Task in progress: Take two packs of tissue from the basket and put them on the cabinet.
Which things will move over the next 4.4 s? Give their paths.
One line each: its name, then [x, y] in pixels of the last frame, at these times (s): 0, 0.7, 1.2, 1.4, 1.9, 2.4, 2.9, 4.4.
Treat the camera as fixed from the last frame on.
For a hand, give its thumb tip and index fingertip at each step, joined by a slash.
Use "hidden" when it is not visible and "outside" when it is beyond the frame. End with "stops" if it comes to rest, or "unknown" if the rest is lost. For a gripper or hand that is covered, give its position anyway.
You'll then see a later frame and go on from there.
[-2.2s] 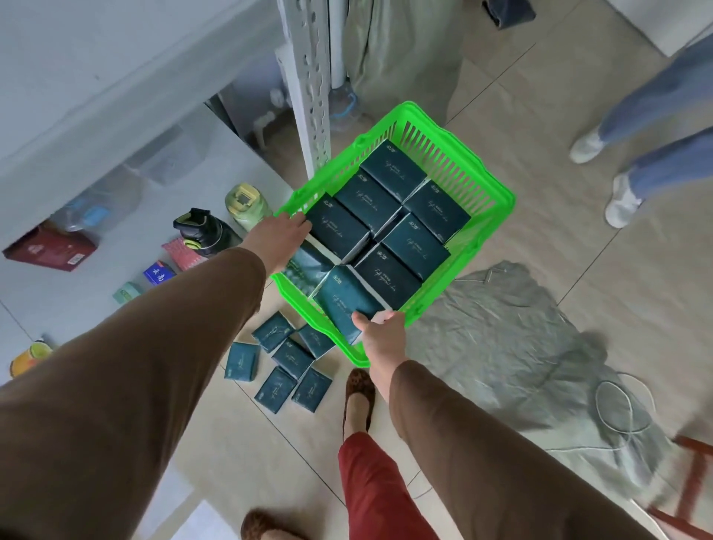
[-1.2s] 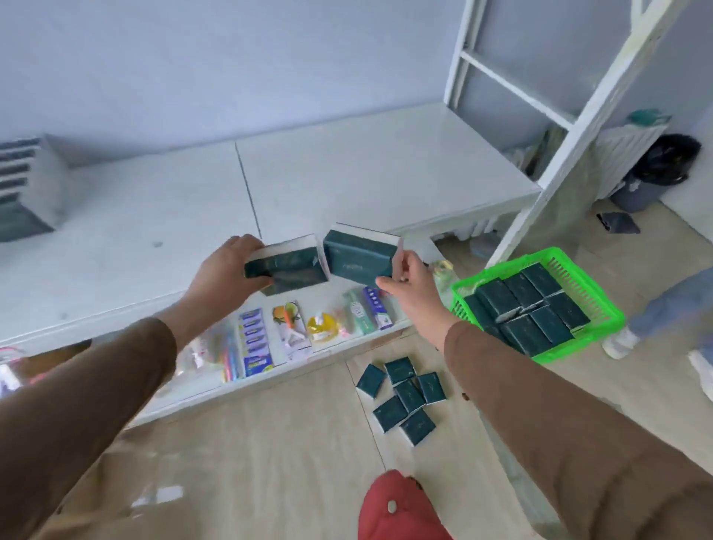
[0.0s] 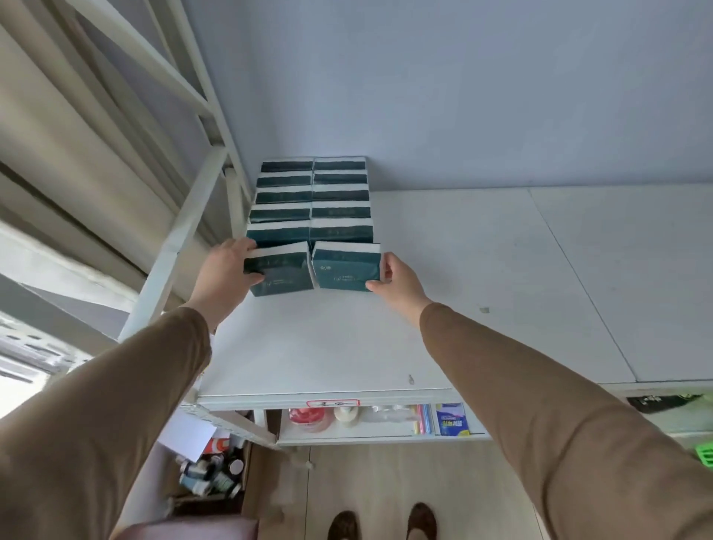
dark green tissue pack: outside outside outside outside outside outside outside [610, 319]
left hand: [261, 276]/[255, 250] [294, 277]/[285, 235] [520, 336]/[525, 298] [675, 403]/[682, 363] outside outside outside [565, 326]/[551, 287]
right hand: [369, 286]/[382, 280] [377, 280]/[393, 258] [589, 355]/[600, 326] outside outside outside outside outside

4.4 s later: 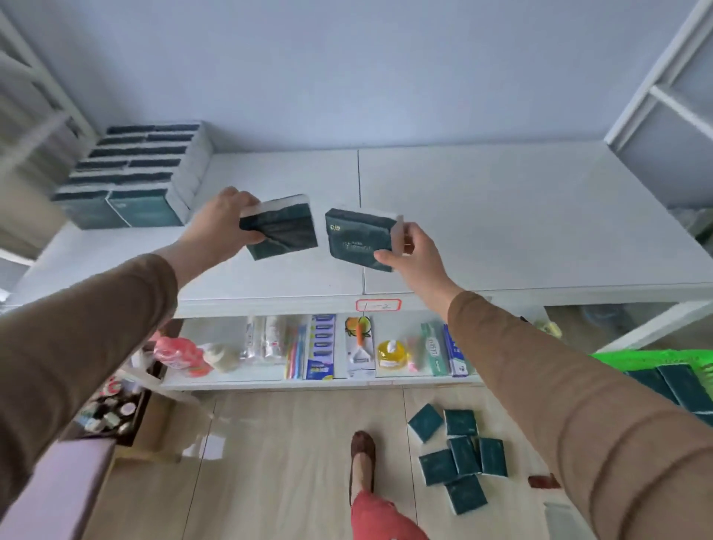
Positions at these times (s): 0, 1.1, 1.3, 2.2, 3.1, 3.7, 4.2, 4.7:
dark green tissue pack: [281, 227] [226, 137] stops
dark green tissue pack: [363, 238] [275, 141] [273, 142] [271, 134] stops
dark green tissue pack: [691, 453] [691, 453] [691, 453] [691, 453] [691, 453] [691, 453] [667, 445] [675, 446]
left hand: [261, 237]/[256, 208] [213, 142]/[210, 122] [212, 143]/[209, 124] [308, 194]/[306, 171] [607, 373]/[613, 348] [649, 388]/[659, 377] [628, 383]/[661, 376] [622, 384]/[634, 374]
right hand: [375, 253]/[390, 238] [285, 150]/[297, 143] [281, 149]/[294, 145] [380, 190]/[380, 175] [679, 411]/[683, 394] [704, 469]/outside [670, 476]/[696, 453] [686, 477]/[697, 459]

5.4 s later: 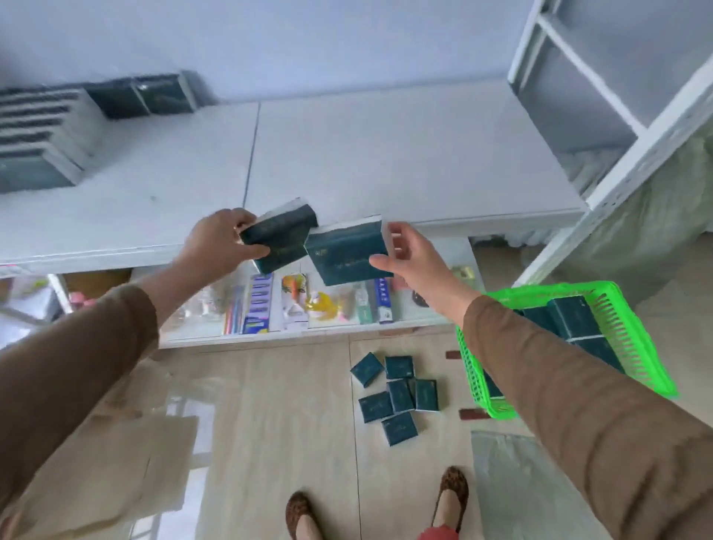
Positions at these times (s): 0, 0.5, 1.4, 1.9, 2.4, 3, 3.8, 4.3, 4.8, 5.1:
dark green tissue pack: [280, 236] [111, 169] [112, 103] [117, 105] [110, 98] stops
dark green tissue pack: [349, 252] [183, 174] [160, 104] [160, 100] stops
dark green tissue pack: [574, 317] [574, 317] [574, 317] [574, 317] [574, 317] [574, 317] [574, 317] [583, 324] [560, 314] [500, 267]
dark green tissue pack: [598, 353] [598, 353] [598, 353] [598, 353] [598, 353] [598, 353] [598, 353] [598, 357] [596, 350] [557, 306]
left hand: [264, 252]/[257, 230] [91, 180]/[80, 151] [94, 106]/[92, 85] [94, 108]/[90, 92] [130, 117]/[135, 101] [311, 220]/[323, 204] [544, 310]/[552, 298] [569, 305]/[590, 301] [544, 302]/[552, 288] [490, 275]/[484, 254]
right hand: [371, 259]/[378, 237] [207, 186]/[218, 164] [179, 118]/[187, 108] [182, 113]/[186, 103] [188, 130]/[193, 121] [358, 247]/[369, 231] [600, 365]/[615, 356] [597, 369]/[624, 370] [597, 365]/[615, 359] [557, 312]/[574, 303]

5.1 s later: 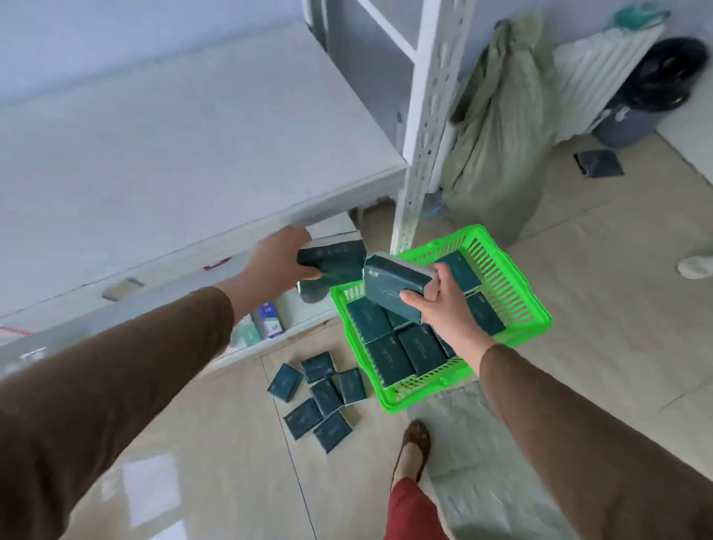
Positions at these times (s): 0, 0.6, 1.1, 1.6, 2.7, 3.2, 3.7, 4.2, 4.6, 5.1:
dark green tissue pack: [332, 258] outside outside outside outside stops
dark green tissue pack: [399, 287] outside outside outside outside stops
dark green tissue pack: [369, 318] [369, 318] [369, 318] [369, 318] [369, 318] [369, 318] [369, 318] [369, 318] [376, 322] [381, 309]
dark green tissue pack: [390, 360] [390, 360] [390, 360] [390, 360] [390, 360] [390, 360] [390, 360] [390, 360] [386, 354] [404, 340]
left hand: [318, 274]/[308, 248] outside outside outside outside outside [223, 304]/[238, 273] [361, 307]/[371, 290] [362, 305]/[375, 300] [358, 300]/[365, 293]
right hand: [399, 294]/[418, 276] outside outside outside outside outside [283, 319]/[297, 297] [403, 354]/[413, 343] [395, 374]/[403, 360] [405, 363]/[423, 349]

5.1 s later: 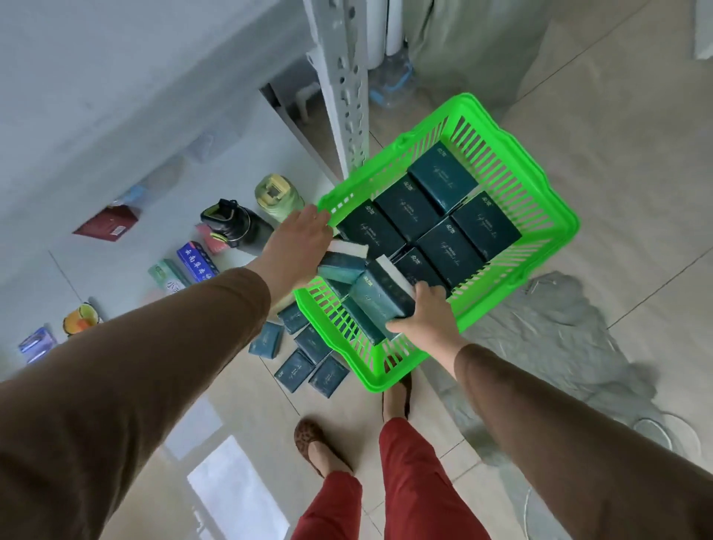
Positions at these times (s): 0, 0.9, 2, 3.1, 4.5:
dark green tissue pack: [341, 262] outside outside outside outside
dark green tissue pack: [382, 295] hidden outside hidden hidden
dark green tissue pack: [371, 230] hidden hidden hidden [380, 243]
dark green tissue pack: [419, 271] hidden hidden hidden [397, 280]

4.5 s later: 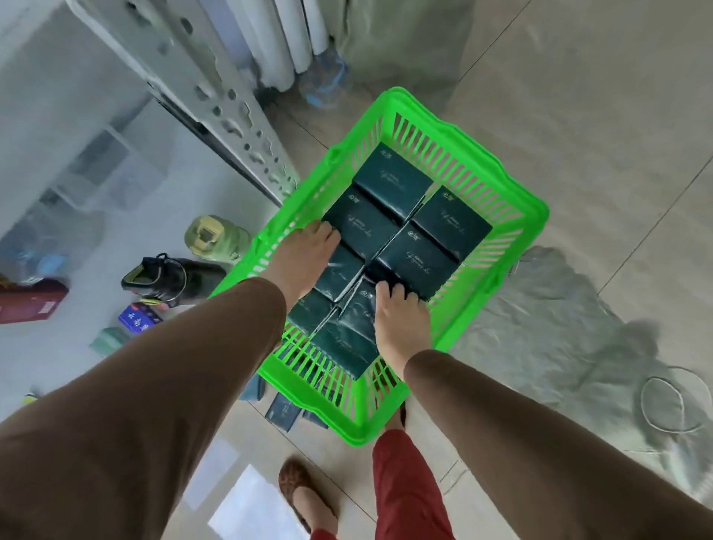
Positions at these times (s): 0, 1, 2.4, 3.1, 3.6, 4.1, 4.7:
left hand: [309, 255]/[330, 232] outside unknown
right hand: [386, 321]/[389, 302] outside outside unknown

